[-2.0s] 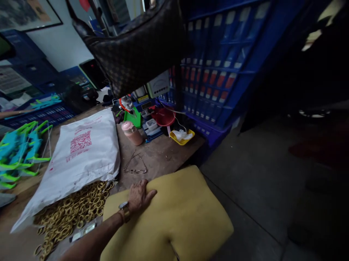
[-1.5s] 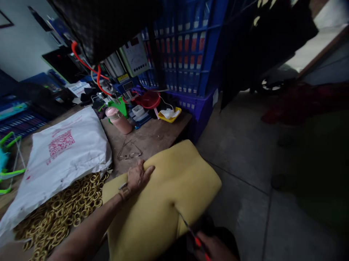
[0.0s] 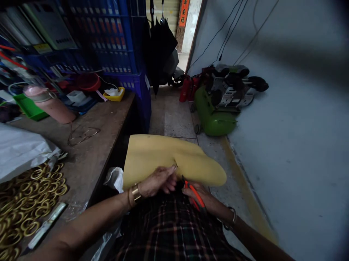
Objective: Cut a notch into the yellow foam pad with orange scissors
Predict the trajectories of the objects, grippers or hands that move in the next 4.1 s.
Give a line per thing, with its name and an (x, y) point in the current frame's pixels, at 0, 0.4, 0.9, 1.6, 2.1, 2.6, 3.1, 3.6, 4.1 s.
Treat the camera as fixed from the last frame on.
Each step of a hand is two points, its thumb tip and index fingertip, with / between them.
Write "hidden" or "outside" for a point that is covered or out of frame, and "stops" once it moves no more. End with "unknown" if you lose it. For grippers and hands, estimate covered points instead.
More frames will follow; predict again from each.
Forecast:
yellow foam pad: (170, 159) (170, 159) (172, 161) (166, 162) (164, 160) stops
orange-handled scissors: (190, 188) (187, 188) (191, 190) (190, 187) (185, 182) (179, 179) (177, 180) (178, 178) hidden
left hand: (175, 165)/(175, 180) (174, 175)/(174, 187) (170, 176)/(163, 157) (164, 176)/(153, 158) (164, 173)/(152, 158) (165, 175)/(154, 159) stops
right hand: (183, 190)/(189, 198) (182, 192)/(184, 194) (185, 193)/(185, 200) (197, 203)/(181, 190) (192, 195)/(178, 184) (176, 176)/(171, 184) (171, 183)/(176, 193) (174, 173)/(172, 187) unknown

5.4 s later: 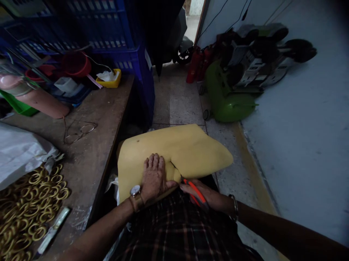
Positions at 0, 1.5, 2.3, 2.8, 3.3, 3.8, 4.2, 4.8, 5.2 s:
yellow foam pad: (171, 157) hidden (180, 148) (181, 141) (176, 149) (172, 149) (170, 150) stops
orange-handled scissors: (191, 186) (201, 187) (206, 190) (201, 183) (197, 182) (189, 178) (190, 179) (191, 177) (187, 176)
right hand: (180, 185)/(186, 196) (192, 187)/(204, 201) (204, 180)/(197, 195) (201, 174)/(191, 185) (195, 177)/(191, 193) (184, 173)/(178, 179) (184, 182)/(186, 188) (183, 178)/(185, 189) (178, 177)/(182, 187)

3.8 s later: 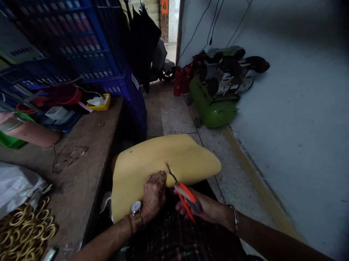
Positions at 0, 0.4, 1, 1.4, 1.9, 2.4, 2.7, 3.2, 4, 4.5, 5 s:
yellow foam pad: (164, 163) (162, 164) (162, 166) (162, 165) (163, 166) (164, 166) (164, 167) (166, 170) hidden hidden (167, 163)
orange-handled scissors: (182, 192) (183, 192) (184, 190) (180, 190) (181, 195) (181, 192) (179, 195) (190, 201) (188, 197) (187, 195) (185, 193)
left hand: (160, 186)/(168, 176) (162, 187)/(169, 178) (164, 188)/(170, 180) (166, 188)/(171, 182) (164, 189)/(170, 183) (162, 190)/(170, 182) (160, 191)/(169, 182) (157, 197)/(166, 182) unknown
right hand: (176, 187)/(173, 194) (178, 196)/(180, 203) (176, 193)/(180, 204) (172, 193)/(177, 203) (177, 202)/(182, 206) (173, 193)/(179, 202) (171, 199)/(181, 206) (186, 208)/(195, 213) (179, 199)/(182, 206) (177, 193)/(178, 203) (174, 191)/(181, 209)

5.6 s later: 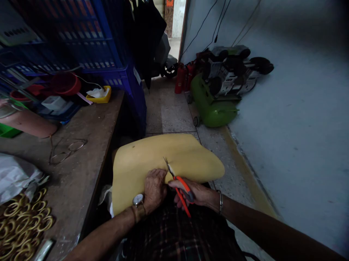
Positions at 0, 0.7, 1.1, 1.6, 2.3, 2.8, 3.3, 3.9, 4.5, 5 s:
yellow foam pad: (165, 161) (164, 163) (165, 166) (167, 167) (166, 169) (166, 170) (167, 170) (168, 167) (165, 166) (168, 167)
orange-handled scissors: (179, 184) (177, 190) (178, 191) (180, 193) (182, 195) (179, 198) (179, 202) (183, 198) (186, 196) (196, 205)
left hand: (161, 183)/(167, 178) (159, 183)/(165, 176) (175, 198)/(172, 202) (179, 177)/(181, 188) (180, 180)/(190, 187) (185, 192)/(185, 201) (181, 193)/(185, 198) (159, 183)/(167, 179) (158, 181)/(159, 176) (156, 177)/(156, 173)
right hand: (169, 181)/(169, 189) (172, 196)/(179, 203) (173, 196)/(179, 203) (172, 192)/(179, 202) (171, 188)/(170, 199) (167, 194)/(174, 201) (166, 196)/(176, 202) (176, 196)/(179, 207) (182, 199)/(183, 205) (197, 218)/(203, 234)

